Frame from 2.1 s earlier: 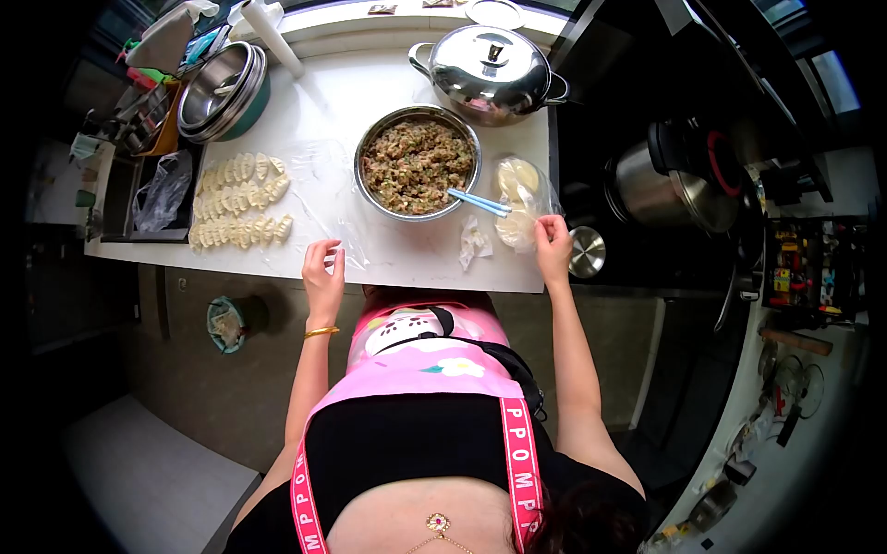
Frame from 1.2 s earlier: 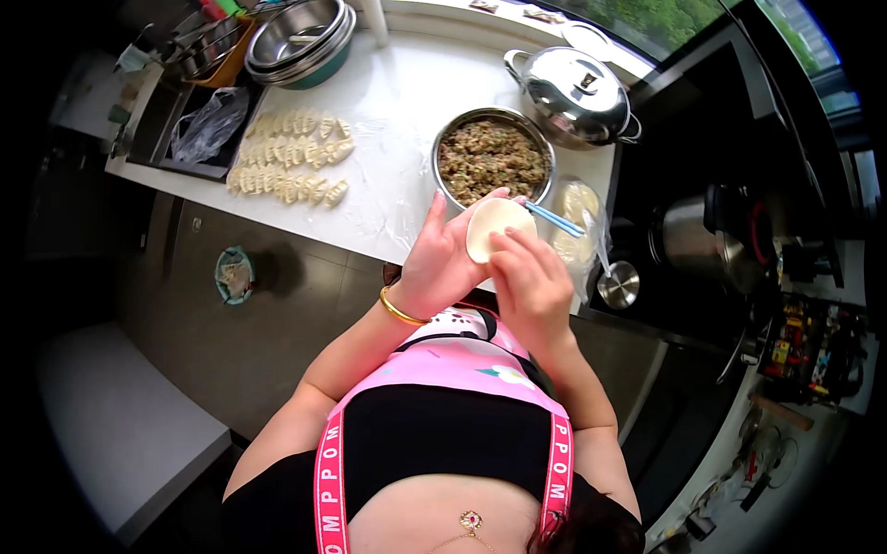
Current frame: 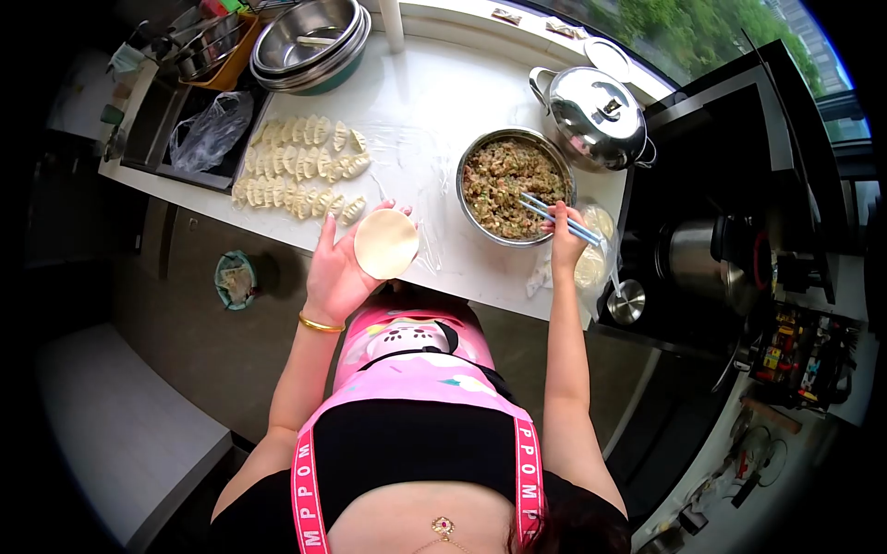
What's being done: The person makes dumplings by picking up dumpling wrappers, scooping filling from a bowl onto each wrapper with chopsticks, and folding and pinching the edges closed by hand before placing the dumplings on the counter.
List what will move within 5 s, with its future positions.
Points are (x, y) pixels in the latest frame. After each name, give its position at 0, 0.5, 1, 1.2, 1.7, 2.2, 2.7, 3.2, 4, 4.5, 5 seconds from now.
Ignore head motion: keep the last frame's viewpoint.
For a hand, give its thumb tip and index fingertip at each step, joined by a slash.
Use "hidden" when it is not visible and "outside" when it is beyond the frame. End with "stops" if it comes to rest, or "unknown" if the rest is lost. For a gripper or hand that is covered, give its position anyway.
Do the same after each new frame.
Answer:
round dumpling wrapper: (387, 244) (389, 238) (453, 210) (482, 216) (481, 206) (483, 208) (478, 207) (473, 206) hidden hidden hidden
pair of light blue chopsticks: (560, 219) (563, 230) (613, 241) (607, 244) (595, 242) (612, 230) (606, 227) (588, 230) (589, 227) (591, 226) (578, 212)
left hand: (329, 212)/(390, 204) (335, 205)/(395, 201) (399, 154)/(474, 174) (425, 141)/(509, 177) (409, 153)/(501, 158) (418, 159)/(501, 164) unknown
right hand: (560, 203)/(552, 209) (583, 221)/(565, 223) (653, 240)/(625, 245) (661, 229)/(627, 242) (645, 227)/(607, 240) (669, 210)/(638, 223) (679, 209)/(637, 223) (653, 205)/(616, 225) (642, 210)/(625, 219) (663, 203)/(630, 220) (645, 198)/(613, 211)

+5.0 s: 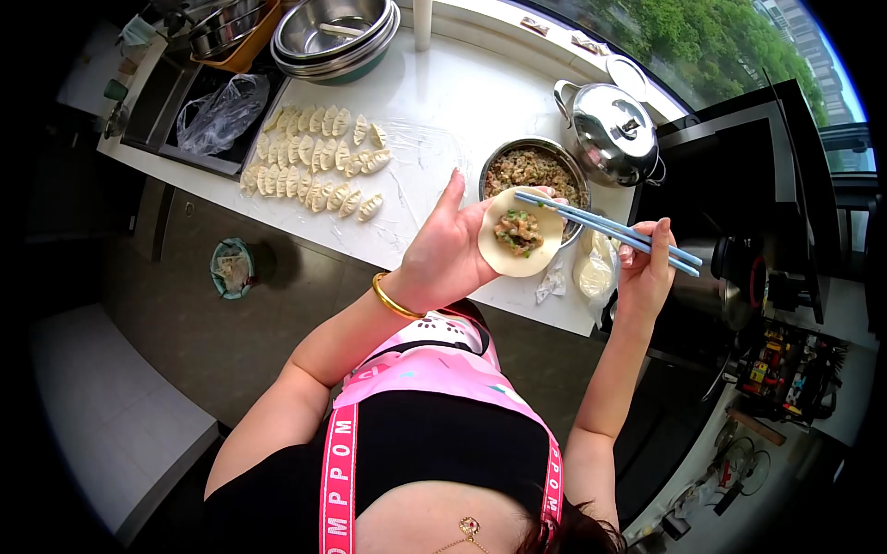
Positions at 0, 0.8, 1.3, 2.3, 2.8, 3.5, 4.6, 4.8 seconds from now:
pair of light blue chopsticks: (610, 230) (595, 269) (591, 269) (590, 254) (599, 273) stops
right hand: (670, 223)/(641, 232) (656, 261)/(630, 270) (644, 265)/(625, 271) (593, 241)/(589, 246) (529, 268)/(545, 266) (520, 231)/(537, 231) (524, 229)/(535, 230) (535, 208)/(549, 209)

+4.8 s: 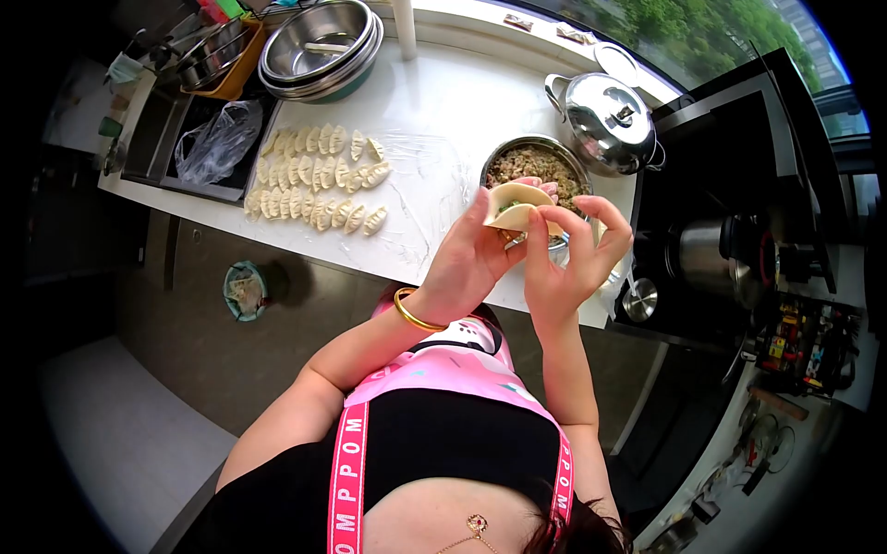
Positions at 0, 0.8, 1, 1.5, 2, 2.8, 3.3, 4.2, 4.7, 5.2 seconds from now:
round dumpling wrapper: (517, 208) (513, 214) (518, 217) (529, 223) (541, 233) (547, 235) (532, 232) (539, 243) (535, 248) (533, 251)
left hand: (471, 181)/(534, 180) (509, 206)/(533, 196) (513, 209)/(535, 204) (513, 224)/(519, 202) (517, 226)/(521, 215) (520, 224)/(522, 219) (510, 222)/(511, 218) (509, 236)/(514, 224) (508, 238)/(510, 236) (509, 235)/(507, 232)
right hand: (531, 211)/(546, 211) (530, 208)/(558, 199) (526, 220)/(539, 206) (542, 222)/(547, 216) (537, 228)/(542, 221) (533, 227)/(540, 222) (534, 230)/(541, 217) (552, 236)/(545, 231) (545, 241)/(545, 238) (535, 247)/(537, 240)

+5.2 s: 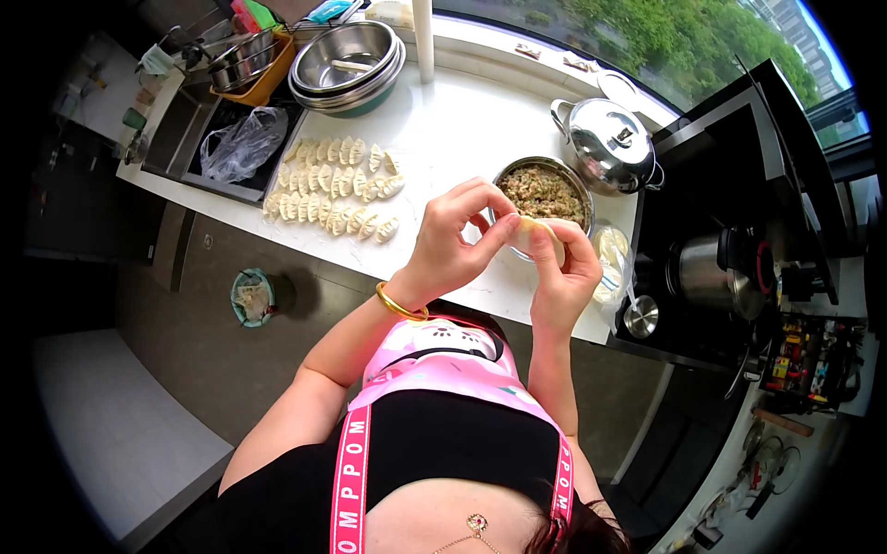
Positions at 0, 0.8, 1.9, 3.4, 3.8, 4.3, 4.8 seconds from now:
round dumpling wrapper: (534, 235) (532, 230) (519, 230) (514, 228) (515, 230) (519, 232) (523, 224)
left hand: (512, 221)/(511, 218) (494, 230)/(493, 229) (495, 221)/(492, 219) (508, 221)/(505, 210) (514, 223)/(511, 212) (521, 227)/(518, 216) (513, 214)/(511, 204)
right hand: (535, 231)/(537, 227) (546, 224)/(542, 223) (528, 226)/(528, 224) (530, 232)/(543, 221) (536, 232)/(546, 232) (537, 229)/(548, 226) (550, 239)/(554, 234)

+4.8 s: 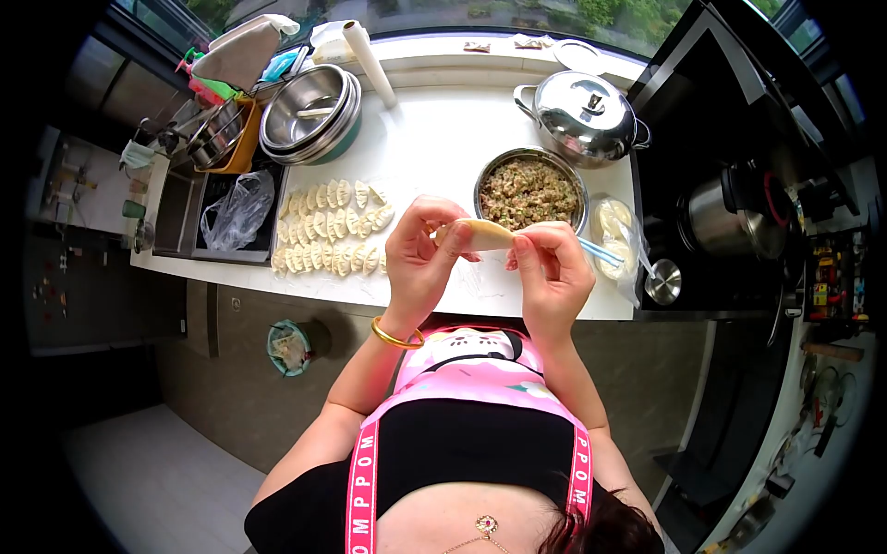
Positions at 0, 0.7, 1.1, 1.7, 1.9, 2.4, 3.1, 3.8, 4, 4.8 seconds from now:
right hand: (512, 241)/(516, 235) (507, 237)/(509, 233) (502, 233)/(509, 232) (508, 234)/(511, 237) (498, 230)/(500, 227) (492, 225)/(501, 222) (479, 232)/(479, 208) (484, 234)/(489, 222) (483, 231)/(488, 215) (485, 235)/(492, 227)

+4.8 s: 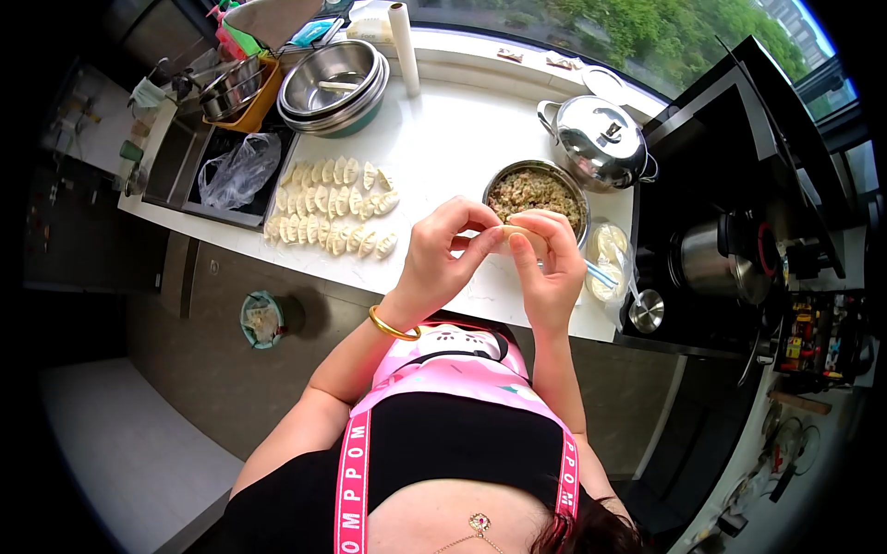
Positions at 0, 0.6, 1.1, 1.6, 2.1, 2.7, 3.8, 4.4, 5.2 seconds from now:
round dumpling wrapper: (517, 240) (505, 235) (499, 227) (494, 229) (497, 229) (504, 235) stops
left hand: (499, 232)/(494, 226) (490, 233)/(487, 224) (484, 224)/(487, 215) (482, 228)/(472, 202) (482, 229)/(482, 221) (487, 230)/(491, 224) (487, 236)/(489, 229) (488, 228)/(487, 222) (490, 231)/(488, 213)
right hand: (510, 234)/(518, 228) (511, 237)/(516, 227) (492, 237)/(506, 229) (492, 233)/(500, 220) (503, 227)/(510, 223) (492, 238)/(506, 230) (501, 233)/(509, 226) (505, 233)/(516, 224) (499, 229)/(507, 224)

